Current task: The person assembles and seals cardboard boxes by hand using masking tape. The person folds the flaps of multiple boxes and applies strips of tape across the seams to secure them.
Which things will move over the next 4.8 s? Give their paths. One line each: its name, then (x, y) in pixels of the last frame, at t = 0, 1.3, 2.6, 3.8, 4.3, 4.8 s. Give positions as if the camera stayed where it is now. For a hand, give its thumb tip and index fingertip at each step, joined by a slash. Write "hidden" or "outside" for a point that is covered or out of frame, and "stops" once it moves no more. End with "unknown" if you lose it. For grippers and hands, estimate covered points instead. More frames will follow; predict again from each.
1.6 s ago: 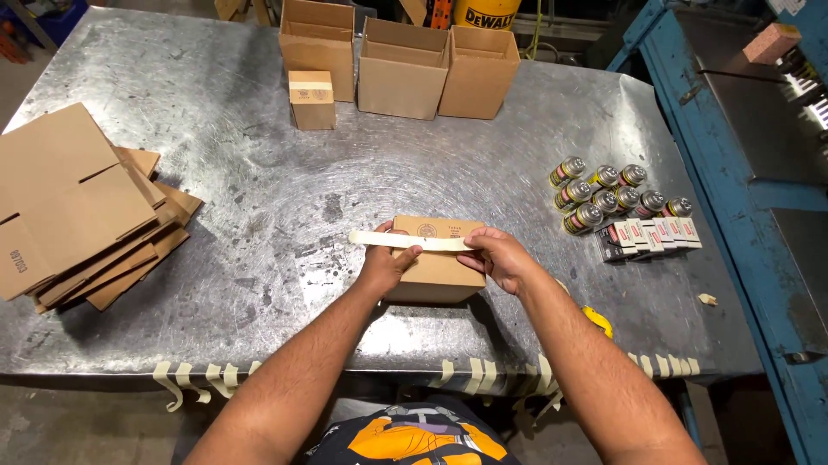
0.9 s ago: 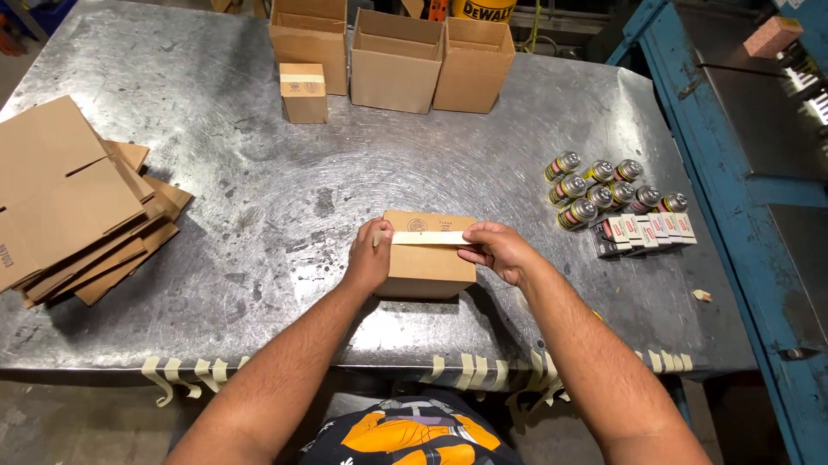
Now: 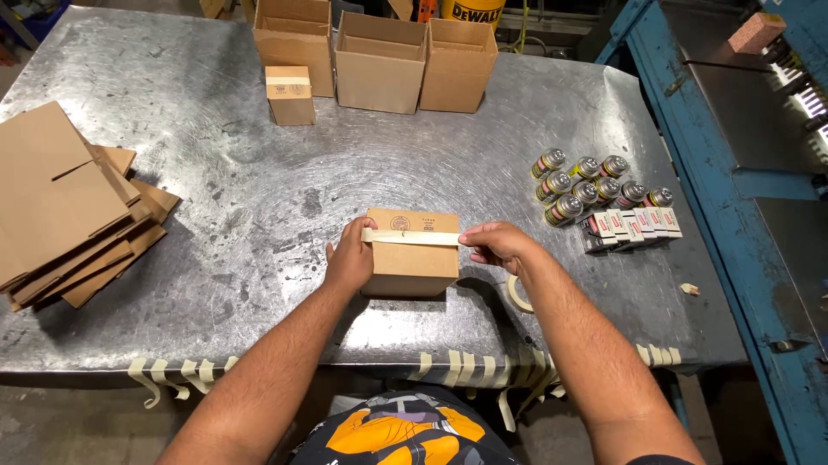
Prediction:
masking tape strip: (411, 238) (412, 239) (395, 239) (391, 241) (422, 258) hidden
left hand: (364, 238)/(375, 231) (366, 238)/(375, 233) (363, 233)/(366, 209) (341, 242)/(332, 239) (377, 250)/(373, 228) (376, 240)/(368, 241)
right hand: (461, 241)/(463, 237) (460, 243)/(464, 238) (401, 237)/(427, 205) (413, 235)/(427, 204) (475, 233)/(452, 239) (470, 226)/(458, 228)

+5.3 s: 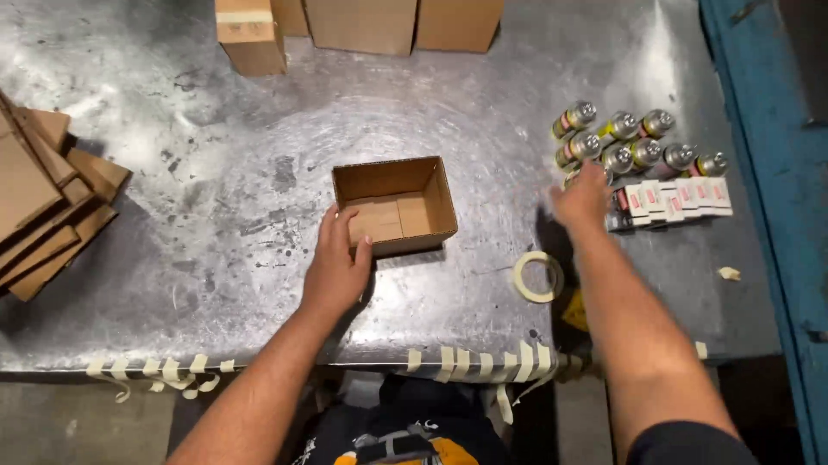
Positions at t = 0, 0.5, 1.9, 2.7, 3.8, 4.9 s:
small metal can with yellow label: (582, 178) (565, 186) (380, 207) hidden hidden hidden
masking tape strip: (414, 360) (414, 360) (414, 360) (414, 360) (403, 377) (409, 364)
left hand: (365, 238)/(357, 208) (364, 242)/(347, 201) (391, 230)/(368, 199) (379, 218)/(377, 197) (386, 258)/(391, 190) (384, 255)/(388, 190)
right hand: (549, 187)/(583, 161) (558, 199)/(582, 179) (431, 184)/(433, 174) (471, 237)/(481, 227) (405, 391)/(403, 393) (396, 383)/(404, 376)

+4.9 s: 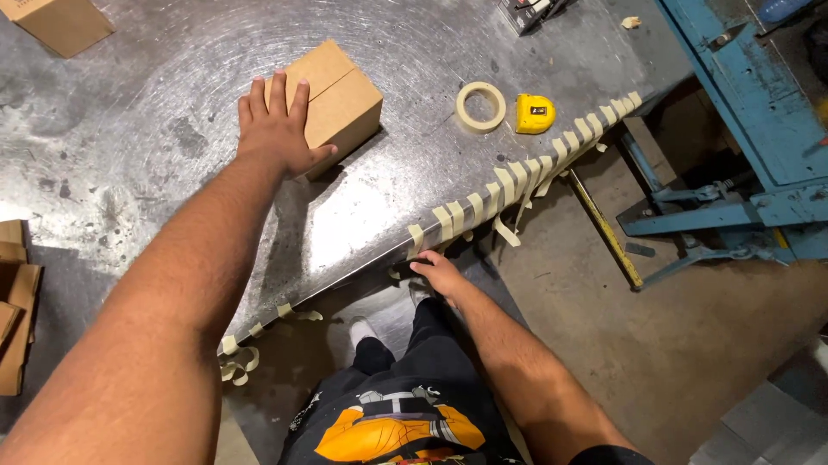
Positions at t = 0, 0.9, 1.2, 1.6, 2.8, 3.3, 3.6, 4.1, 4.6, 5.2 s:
small cardboard box: (326, 103) (326, 102) (325, 107) (326, 104) (283, 121) (293, 122) (299, 122) (309, 123) (314, 114) (305, 116)
masking tape strip: (415, 245) (421, 249) (423, 255) (433, 268) (405, 239) stops
masking tape strip: (634, 99) (634, 99) (634, 99) (634, 99) (634, 99) (605, 138) (646, 132) (712, 85) (431, 38) (253, 90)
left hand: (337, 146)/(303, 82) (338, 145)/(305, 80) (338, 148)/(303, 86) (336, 145)/(303, 83) (275, 168)/(264, 90) unknown
right hand: (414, 266)/(417, 260) (424, 261)/(425, 253) (427, 267)/(423, 267) (445, 292)/(440, 293) (588, 175)/(587, 177) (569, 167)/(568, 173) (603, 169)/(604, 168) (709, 111)/(711, 109) (426, 76)/(428, 65) (306, 86)/(309, 73)

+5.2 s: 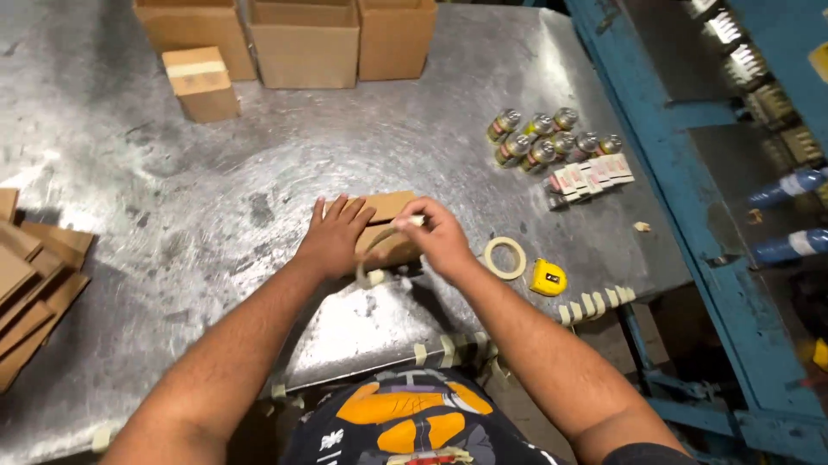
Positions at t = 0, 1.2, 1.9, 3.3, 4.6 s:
masking tape strip: (378, 239) (386, 222) (379, 222) (381, 226) (370, 221)
left hand: (383, 256)/(374, 211) (368, 219)/(363, 229) (342, 230)/(340, 234) (335, 243)/(325, 232) (333, 230)/(331, 228)

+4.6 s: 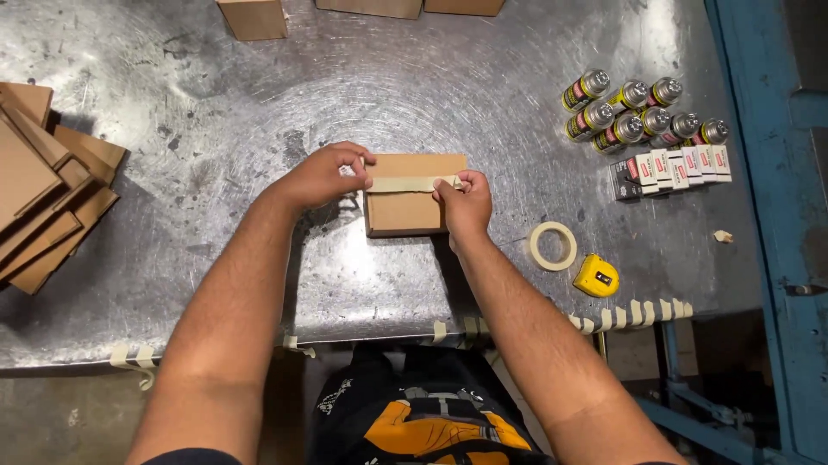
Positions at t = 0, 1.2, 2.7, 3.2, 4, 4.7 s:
masking tape strip: (409, 185) (428, 183) (426, 183) (426, 183) (399, 187) (405, 190)
left hand: (367, 184)/(365, 181) (383, 180)/(380, 187) (381, 185)/(379, 189) (384, 186)/(378, 190) (359, 191)/(358, 189) (366, 197)/(356, 187)
right hand: (439, 182)/(458, 176) (477, 181)/(477, 180) (460, 184)/(464, 195) (474, 184)/(482, 183) (420, 174)/(448, 139) (412, 180)/(449, 138)

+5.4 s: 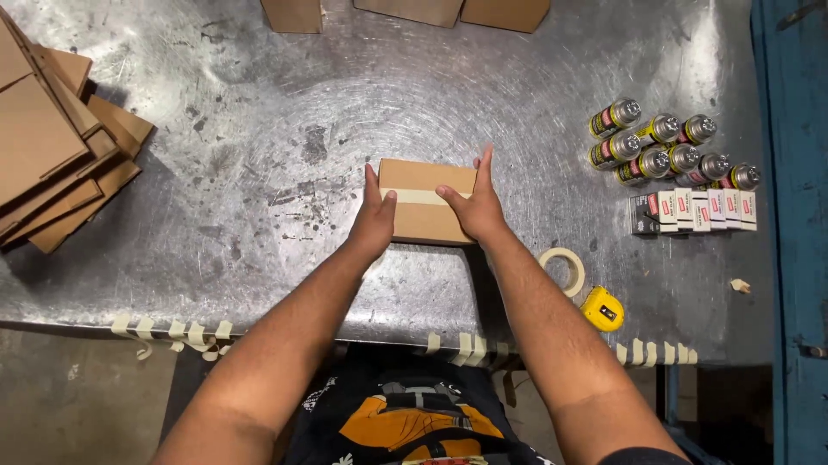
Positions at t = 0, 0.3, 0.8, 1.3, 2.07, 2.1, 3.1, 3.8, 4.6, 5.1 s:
small cardboard box: (428, 201) (429, 203) (429, 206) (430, 199) (382, 14) (382, 16) (368, 4) stops
masking tape strip: (424, 196) (424, 198) (432, 199) (442, 189) outside outside outside stops
flattened cardboard box: (31, 123) (31, 123) (31, 123) (31, 123) (31, 123) (31, 123) outside outside (439, 198) (421, 231)
left hand: (391, 192)/(368, 165) (388, 190)/(371, 160) (384, 186)/(360, 157) (406, 241)/(448, 166) (358, 39)/outside (359, 40)/outside outside (8, 245)/outside (329, 187)/(336, 180) (335, 146)/(354, 178)
right hand: (436, 190)/(490, 149) (440, 191)/(489, 149) (512, 217)/(500, 204) (468, 273)/(465, 265) (464, 306)/(461, 304) (463, 307)/(461, 304) (215, 190)/(220, 180) (111, 121)/(131, 48) (489, 229)/(499, 218) (522, 193)/(500, 207)

